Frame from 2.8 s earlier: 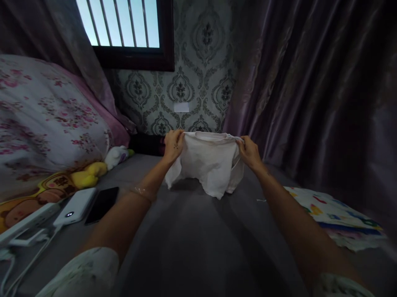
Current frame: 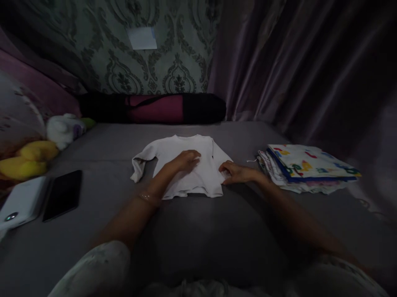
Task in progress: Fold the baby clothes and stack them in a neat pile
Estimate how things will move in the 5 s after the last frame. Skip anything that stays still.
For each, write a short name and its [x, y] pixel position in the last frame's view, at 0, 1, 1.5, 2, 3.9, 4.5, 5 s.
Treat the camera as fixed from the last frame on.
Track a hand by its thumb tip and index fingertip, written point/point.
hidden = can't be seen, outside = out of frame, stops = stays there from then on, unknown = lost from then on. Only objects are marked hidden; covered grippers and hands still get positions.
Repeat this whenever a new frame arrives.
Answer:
left hand: [199, 161]/[202, 160] [221, 196]/[220, 194] [225, 191]/[224, 194] [214, 177]/[214, 177] [144, 170]/[140, 171] [109, 150]/[112, 148] [112, 156]/[109, 155]
right hand: [225, 185]/[220, 174] [247, 149]/[246, 143] [250, 145]/[250, 145] [232, 144]/[231, 145] [171, 145]/[171, 142] [154, 146]/[156, 141] [153, 146]/[155, 142]

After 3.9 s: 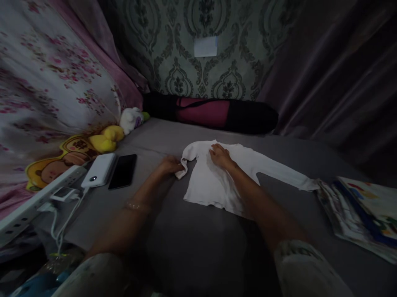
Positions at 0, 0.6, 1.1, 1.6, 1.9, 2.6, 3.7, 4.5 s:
left hand: [183, 168]/[180, 168] [158, 143]/[160, 142] [158, 148]/[156, 147] [202, 150]/[203, 147] [203, 153]/[203, 146] unknown
right hand: [211, 150]/[211, 147] [194, 147]/[196, 142] [194, 147]/[195, 143] [235, 152]/[240, 146] [237, 153]/[240, 147] [258, 196]/[263, 208] [264, 205]/[260, 204] [257, 186]/[254, 187]

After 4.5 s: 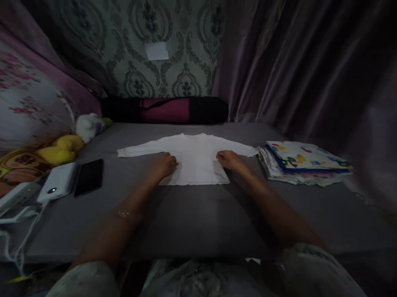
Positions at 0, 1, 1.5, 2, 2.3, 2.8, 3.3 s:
left hand: [177, 164]/[175, 164] [202, 167]/[193, 157] [204, 169]/[193, 157] [189, 161]/[179, 155] [191, 161]/[180, 155] [190, 159]/[181, 153] [192, 163]/[183, 156]
right hand: [217, 160]/[216, 162] [199, 144]/[201, 144] [198, 139]/[202, 135] [174, 142]/[178, 136] [174, 141]/[178, 136] [190, 136]/[196, 131] [195, 138]/[202, 135]

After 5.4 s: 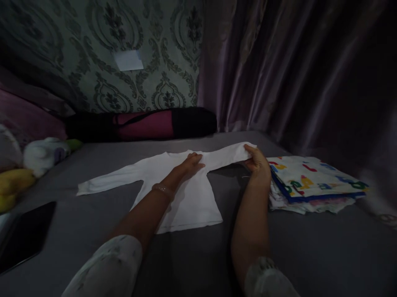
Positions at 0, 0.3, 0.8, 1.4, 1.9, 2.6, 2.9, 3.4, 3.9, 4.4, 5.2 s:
left hand: [205, 165]/[204, 158] [207, 167]/[205, 157] [209, 169]/[205, 153] [189, 155]/[186, 154] [168, 155]/[168, 155] [165, 163]/[167, 156] [164, 164]/[165, 158] [161, 165]/[165, 157] [169, 162]/[170, 155] [172, 165]/[171, 159] [172, 164]/[168, 159]
right hand: [243, 146]/[247, 144] [246, 148]/[250, 145] [226, 138]/[229, 135] [204, 139]/[206, 138] [167, 162]/[167, 165] [194, 158]/[199, 152] [192, 160]/[200, 154] [193, 160]/[202, 154] [177, 161]/[179, 153] [175, 165]/[175, 157] [193, 158]/[200, 151]

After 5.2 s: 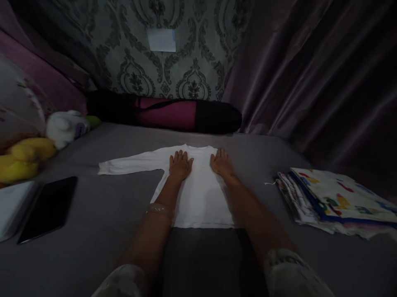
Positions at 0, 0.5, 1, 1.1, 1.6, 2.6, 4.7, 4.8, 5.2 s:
white long-sleeved baby shirt: [197, 184] [196, 184] [197, 181] [195, 182] [196, 181] [196, 182] [188, 184] [190, 184] [197, 183]
left hand: [192, 159]/[186, 152] [192, 157]/[188, 151] [192, 160]/[186, 153] [192, 160]/[186, 154] [189, 167]/[182, 157] [188, 181]/[183, 171] [187, 176]/[184, 166] [187, 176]/[183, 165] [183, 175]/[176, 166]
right hand: [213, 155]/[219, 149] [206, 154]/[211, 146] [216, 160]/[212, 155] [211, 173]/[208, 165] [212, 180]/[215, 169] [206, 154]/[211, 148] [143, 119]/[141, 120] [151, 116]/[150, 117] [202, 135]/[202, 133]

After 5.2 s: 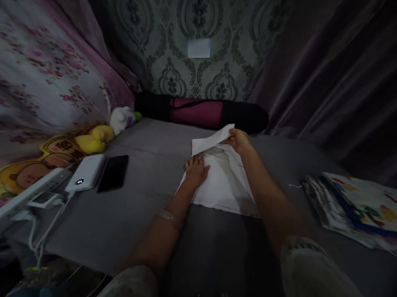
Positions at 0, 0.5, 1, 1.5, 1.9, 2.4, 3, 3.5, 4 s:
left hand: [208, 166]/[202, 158] [208, 166]/[202, 160] [207, 167]/[202, 160] [208, 154]/[209, 150] [214, 151]/[210, 145] [214, 153]/[210, 147] [214, 152]/[211, 145] [209, 148]/[204, 143] [210, 149]/[205, 143]
right hand: [229, 132]/[229, 130] [232, 152]/[234, 150] [237, 156]/[235, 156] [218, 154]/[219, 147] [216, 154]/[215, 148] [216, 155]/[215, 148] [221, 152]/[221, 146] [228, 149]/[231, 144] [230, 149]/[233, 145]

